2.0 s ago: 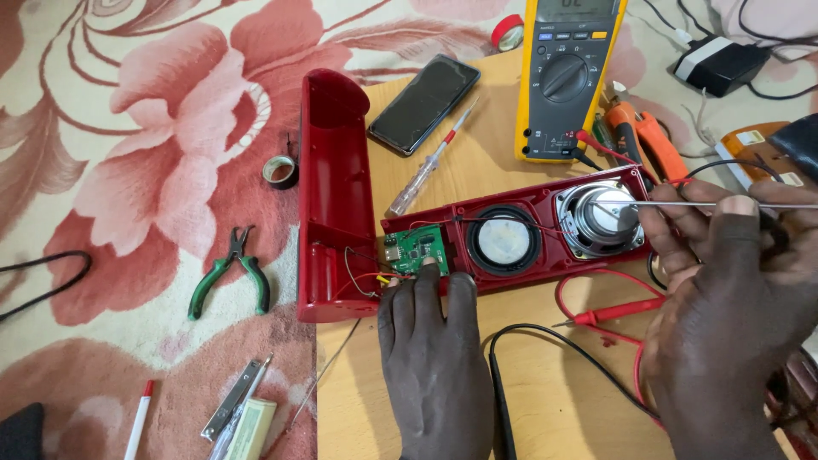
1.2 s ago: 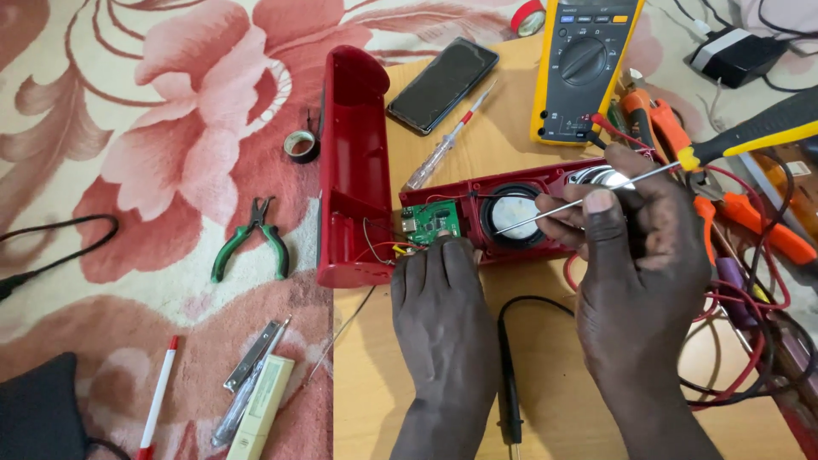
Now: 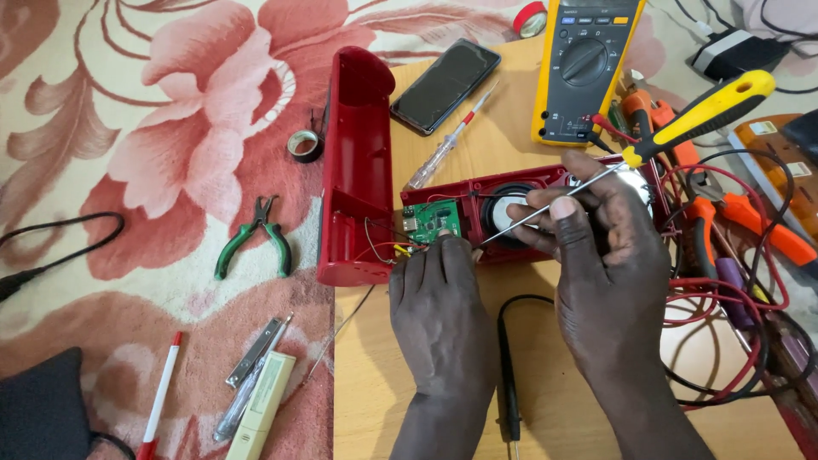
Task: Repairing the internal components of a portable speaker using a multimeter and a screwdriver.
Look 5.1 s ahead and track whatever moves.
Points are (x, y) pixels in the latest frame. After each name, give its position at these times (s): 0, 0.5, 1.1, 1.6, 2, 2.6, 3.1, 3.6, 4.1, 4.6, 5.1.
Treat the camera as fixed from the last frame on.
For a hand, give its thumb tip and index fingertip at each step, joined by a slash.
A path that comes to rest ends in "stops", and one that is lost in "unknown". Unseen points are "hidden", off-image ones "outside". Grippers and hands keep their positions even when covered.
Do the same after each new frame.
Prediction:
yellow and black screwdriver: (629, 160) (631, 156) (592, 165) (560, 177) (528, 186) (501, 196) (490, 213) (519, 222) (537, 218) (545, 211) (765, 173)
left hand: (465, 251)/(463, 255) (474, 248)/(461, 249) (470, 258)/(464, 251) (492, 292)/(478, 298) (490, 299)/(477, 296) (490, 301)/(478, 295) (491, 307)/(477, 282) (491, 315)/(476, 272) (490, 314)/(479, 273) (486, 304)/(474, 259) (494, 285)/(475, 282)
right hand: (565, 199)/(565, 161) (564, 197)/(563, 181) (536, 197)/(516, 190) (513, 212)/(486, 209) (496, 225)/(472, 214) (478, 233)/(459, 216) (464, 245)/(465, 220) (465, 233)/(472, 230) (470, 235)/(472, 226) (477, 234)/(472, 229) (689, 163)/(692, 160)

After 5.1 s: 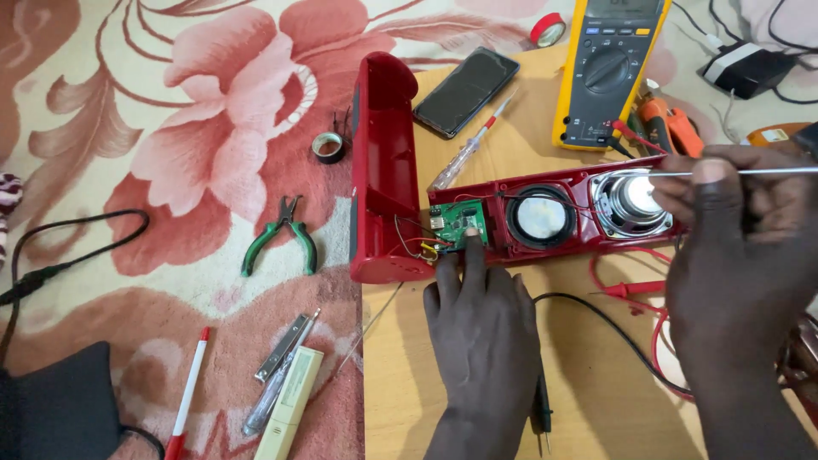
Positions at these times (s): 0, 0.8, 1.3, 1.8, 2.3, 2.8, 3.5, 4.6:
yellow and black screwdriver: (786, 171) outside outside outside (793, 161) (744, 152) (703, 148) (727, 129)
right hand: (713, 162)/(715, 159) (726, 170)/(724, 173) (731, 179)/(724, 176) (795, 180)/(800, 174) (728, 206)/(715, 194) (681, 196)/(680, 185) (664, 197)/(655, 196) (714, 158)/(654, 193)

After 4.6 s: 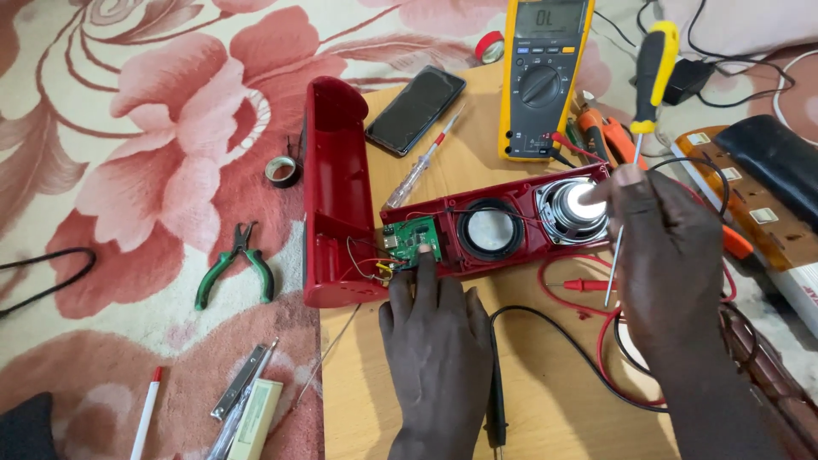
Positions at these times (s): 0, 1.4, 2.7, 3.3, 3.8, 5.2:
yellow and black screwdriver: (639, 143) (623, 171) (634, 174) (636, 172) (648, 168) (627, 162)
left hand: (470, 294)/(454, 289) (461, 276)/(459, 266) (486, 255)/(476, 246) (484, 251)/(479, 245) stops
right hand: (630, 170)/(584, 205) (565, 195)/(550, 203) (569, 192)/(552, 196) (573, 191)/(557, 196) (583, 185)/(566, 185) (567, 189)/(549, 182)

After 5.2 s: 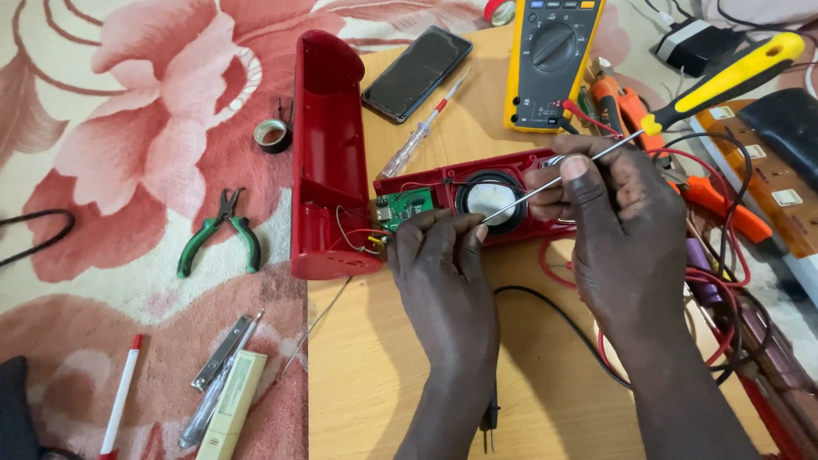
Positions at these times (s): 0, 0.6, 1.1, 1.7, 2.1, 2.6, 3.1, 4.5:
yellow and black screwdriver: (647, 128) (624, 130) (557, 147) (545, 141) (508, 147) (488, 153) (486, 156) (468, 141)
left hand: (478, 227)/(475, 215) (478, 239)/(460, 242) (475, 280)/(435, 231) (453, 265)/(439, 236) (450, 269)/(435, 232) (451, 283)/(436, 236) stops
right hand: (577, 156)/(557, 151) (547, 162)/(540, 123) (494, 182)/(483, 149) (484, 176)/(477, 142) (466, 179)/(448, 151) (452, 185)/(432, 156) (450, 185)/(431, 158) (429, 178)/(446, 185)

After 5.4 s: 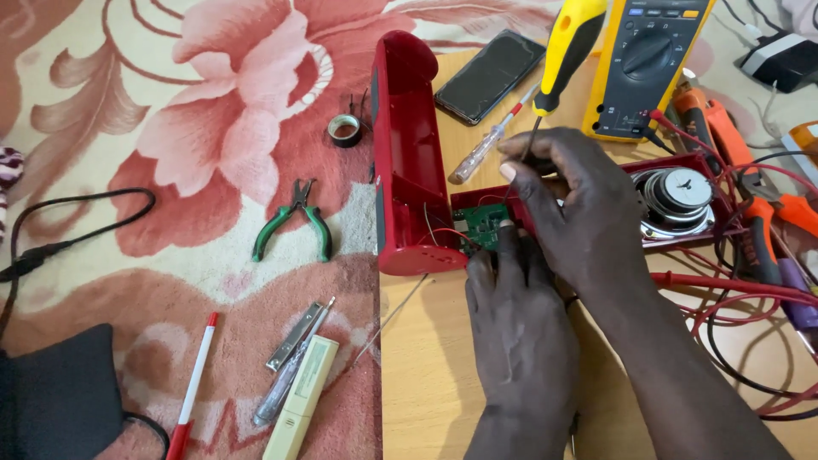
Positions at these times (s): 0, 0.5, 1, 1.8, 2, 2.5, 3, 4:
yellow and black screwdriver: (544, 103) (563, 117) (548, 96) (815, 141) outside (759, 191) (776, 184) (757, 164)
left hand: (538, 281)/(521, 228) (537, 283)/(525, 236) (538, 285)/(529, 240) (553, 259)/(529, 231) (556, 256)/(532, 225) (561, 255)/(539, 250) (554, 248)/(541, 237) (544, 257)/(542, 253)
right hand: (511, 165)/(508, 154) (498, 167)/(539, 182) (512, 170)/(505, 168) (661, 192)/(663, 207) (681, 229)/(675, 212) (638, 223)/(632, 205) (641, 218)/(627, 202) (627, 226)/(626, 177)

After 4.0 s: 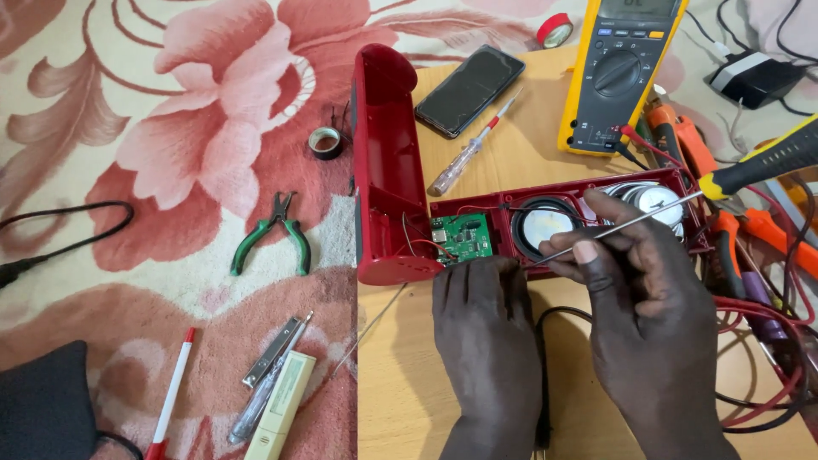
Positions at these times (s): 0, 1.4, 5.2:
yellow and black screwdriver: (708, 189) (690, 184) (501, 179)
left hand: (516, 272)/(514, 269) (537, 304)/(514, 266) unknown
right hand: (589, 246)/(590, 197) (580, 228)/(570, 210) (466, 223)/(451, 206)

